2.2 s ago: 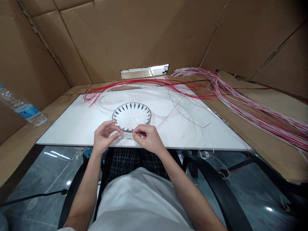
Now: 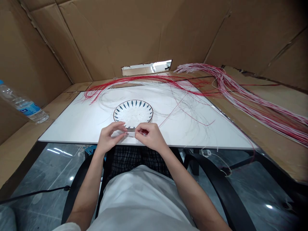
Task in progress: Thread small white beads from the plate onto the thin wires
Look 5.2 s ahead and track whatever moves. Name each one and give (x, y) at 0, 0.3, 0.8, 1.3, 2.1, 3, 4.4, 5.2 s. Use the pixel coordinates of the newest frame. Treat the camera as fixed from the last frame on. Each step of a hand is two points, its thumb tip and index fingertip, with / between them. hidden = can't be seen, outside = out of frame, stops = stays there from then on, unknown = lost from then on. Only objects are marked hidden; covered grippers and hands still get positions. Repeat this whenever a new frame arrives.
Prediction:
left hand: (126, 136)/(125, 123) (126, 135)/(125, 123) (126, 134)/(125, 123) (125, 134)/(125, 123) (125, 135)/(124, 123) (124, 134)/(121, 122) (125, 133)/(120, 120) (123, 132)/(119, 121)

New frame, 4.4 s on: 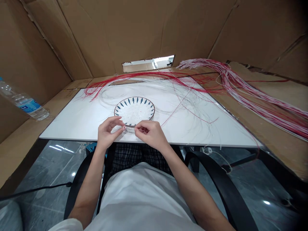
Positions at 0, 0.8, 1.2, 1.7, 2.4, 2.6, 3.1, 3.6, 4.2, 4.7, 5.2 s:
left hand: (126, 130)/(121, 117) (125, 129)/(120, 118) (125, 129)/(120, 117) (126, 132)/(122, 119) (126, 132)/(124, 121) (127, 133)/(125, 121) (126, 133)/(123, 120) (124, 131)/(121, 119) (124, 131)/(123, 122) (123, 130)/(122, 122) (125, 132)/(125, 123)
right hand: (137, 129)/(135, 132) (138, 128)/(135, 132) (136, 130)/(133, 129) (132, 129)/(131, 131) (132, 131)/(130, 134) (132, 131)/(130, 134) (135, 133)/(130, 130) (139, 130)/(133, 129) (138, 128)/(133, 126) (136, 130)/(131, 126) (134, 131)/(129, 126)

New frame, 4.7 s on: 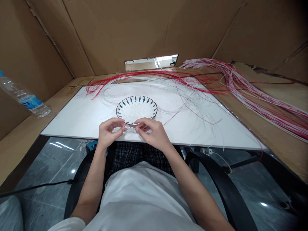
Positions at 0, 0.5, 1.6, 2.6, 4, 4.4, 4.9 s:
left hand: (125, 129)/(125, 121) (127, 130)/(127, 122) (128, 132)/(131, 125) (127, 132)/(130, 125) stops
right hand: (138, 129)/(134, 125) (136, 130)/(131, 125) (133, 131)/(131, 132) (138, 133)/(136, 133) (134, 131)/(131, 133) stops

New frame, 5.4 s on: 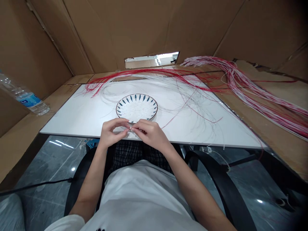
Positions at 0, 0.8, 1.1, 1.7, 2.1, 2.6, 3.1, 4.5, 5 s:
thin wire with white beads: (131, 129) (130, 130) (132, 129) (132, 128) (134, 127) (138, 123) (139, 96) (139, 101) (139, 102)
left hand: (129, 131)/(129, 121) (128, 131)/(131, 123) (128, 131)/(132, 123) (126, 130)/(129, 123) (129, 115)/(137, 111) (136, 114)/(144, 112) (131, 100)/(128, 92) (134, 105)/(131, 93) (134, 106)/(131, 93)
right hand: (133, 129)/(131, 131) (132, 131)/(130, 131) (135, 132)/(133, 133) (138, 131)/(136, 132) (138, 130)/(136, 131) (142, 124)/(139, 125) (142, 96)/(139, 97) (142, 101)/(141, 104) (142, 102)/(141, 105)

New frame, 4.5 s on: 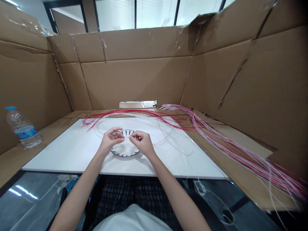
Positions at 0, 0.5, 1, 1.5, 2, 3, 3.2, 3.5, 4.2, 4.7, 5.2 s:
left hand: (125, 140)/(122, 130) (125, 140)/(122, 130) (126, 141)/(124, 130) (127, 141)/(124, 127) (127, 141)/(126, 128) (123, 148)/(130, 140) (124, 147)/(130, 141) (125, 142)/(127, 133) (124, 139)/(121, 127) stops

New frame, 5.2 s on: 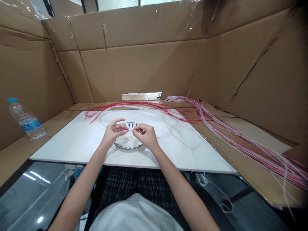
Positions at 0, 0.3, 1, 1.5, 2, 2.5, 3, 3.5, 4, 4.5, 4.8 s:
left hand: (128, 132)/(125, 120) (128, 132)/(125, 120) (130, 133)/(127, 122) (126, 137)/(131, 132) (126, 137)/(131, 133) (127, 129)/(124, 120) stops

